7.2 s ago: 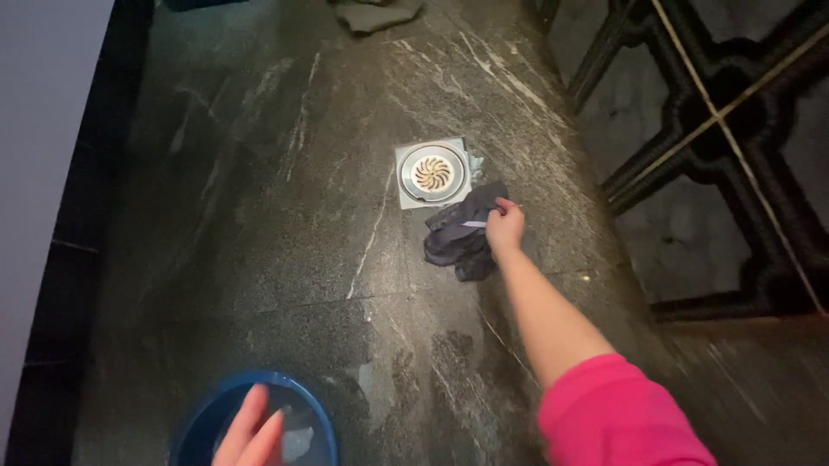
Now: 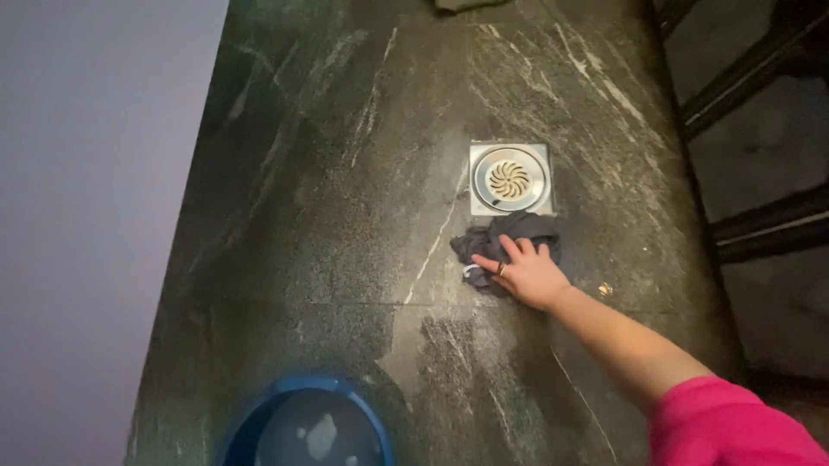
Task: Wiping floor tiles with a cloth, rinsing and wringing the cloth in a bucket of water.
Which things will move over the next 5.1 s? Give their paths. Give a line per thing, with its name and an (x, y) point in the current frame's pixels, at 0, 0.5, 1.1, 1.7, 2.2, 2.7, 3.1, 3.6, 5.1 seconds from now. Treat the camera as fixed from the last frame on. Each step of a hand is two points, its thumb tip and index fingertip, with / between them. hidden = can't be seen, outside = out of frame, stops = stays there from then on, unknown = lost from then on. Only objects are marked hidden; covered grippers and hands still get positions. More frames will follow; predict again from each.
dark grey cloth with white tag: (505, 250) (497, 212) (544, 226) (370, 425) (395, 375) (394, 384) (403, 375) (403, 378) (380, 403)
round blue plastic bucket: (308, 450) (308, 450) outside (385, 426) (384, 428) stops
right hand: (496, 275)/(474, 254) (511, 223)/(490, 209) (588, 199)/(580, 164) (374, 427)/(351, 390) (433, 427)/(419, 372) (395, 427)/(403, 377) (435, 434)/(409, 377) (431, 415)/(424, 361) (408, 405)/(407, 388)

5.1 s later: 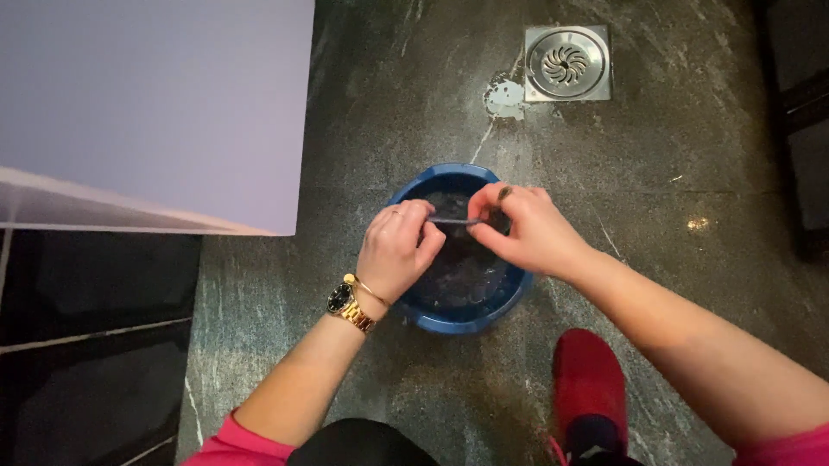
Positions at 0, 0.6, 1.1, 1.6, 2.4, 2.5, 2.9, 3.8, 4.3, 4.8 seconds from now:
dark grey cloth with white tag: (452, 236) (460, 245) (454, 246) (469, 235) (482, 233) (483, 231) (478, 235) (447, 225) (459, 238) (455, 240)
left hand: (428, 224)/(429, 219) (440, 279)/(454, 236) (460, 290)/(454, 231) (455, 274)/(450, 232) (457, 265)/(446, 220) (454, 262)/(452, 208) (455, 265)/(441, 240) (454, 221)/(447, 195) (471, 218)/(464, 208) (442, 189)/(451, 160)
right hand: (476, 233)/(475, 221) (478, 268)/(470, 255) (469, 267)/(480, 255) (518, 223)/(515, 175) (505, 248)/(511, 216) (500, 247)/(509, 214) (495, 239)/(507, 210) (469, 260)/(471, 213) (472, 208)/(455, 230) (509, 185)/(439, 226)

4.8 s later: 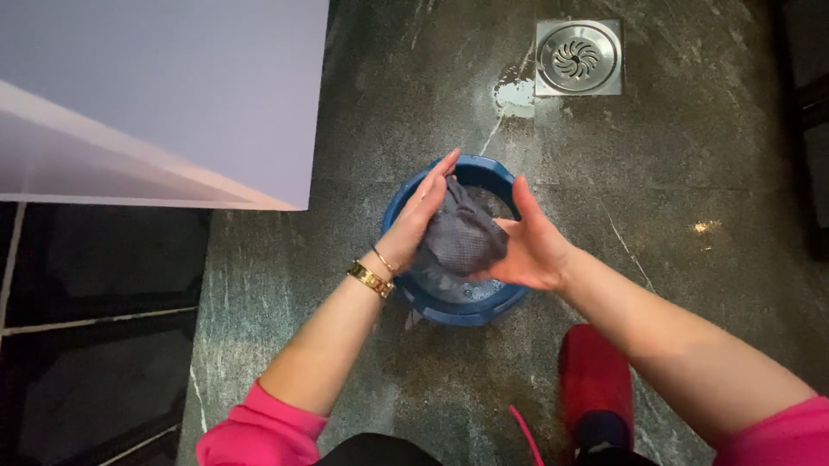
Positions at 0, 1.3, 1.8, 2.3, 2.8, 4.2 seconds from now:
dark grey cloth with white tag: (461, 233) (459, 222) (469, 252) (471, 245) (473, 219) (466, 226)
left hand: (450, 181)/(458, 153) (475, 205)/(468, 209) (436, 251)/(492, 198) (505, 234)/(482, 224) (487, 192)/(481, 196) (461, 174)/(468, 209)
right hand: (516, 178)/(445, 219) (425, 259)/(461, 238) (479, 279)/(442, 269) (476, 276)/(464, 257) (440, 249)/(458, 233) (438, 259)/(471, 233)

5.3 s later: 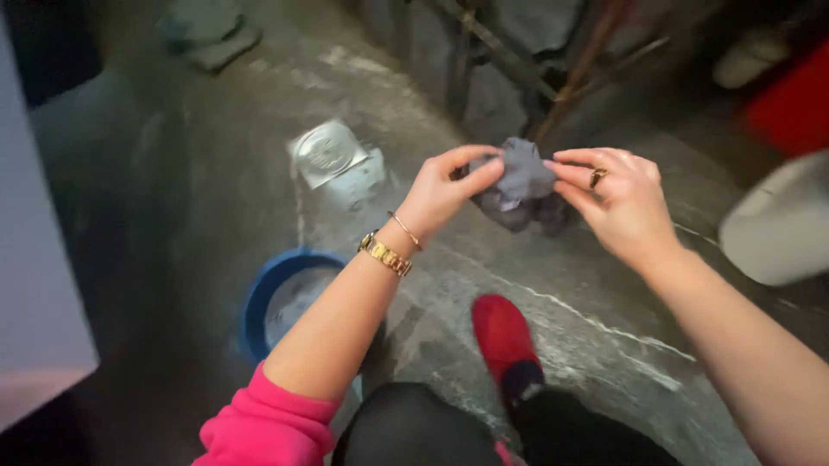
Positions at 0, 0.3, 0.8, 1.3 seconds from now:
dark grey cloth with white tag: (518, 185) (643, 174) (752, 207) (682, 255)
left hand: (499, 165)/(497, 153) (589, 152)/(587, 125) (527, 132)/(524, 112) (528, 140)/(511, 93)
right hand: (556, 185)/(549, 172) (715, 147)/(700, 130) (771, 255)/(751, 260) (662, 241)/(684, 230)

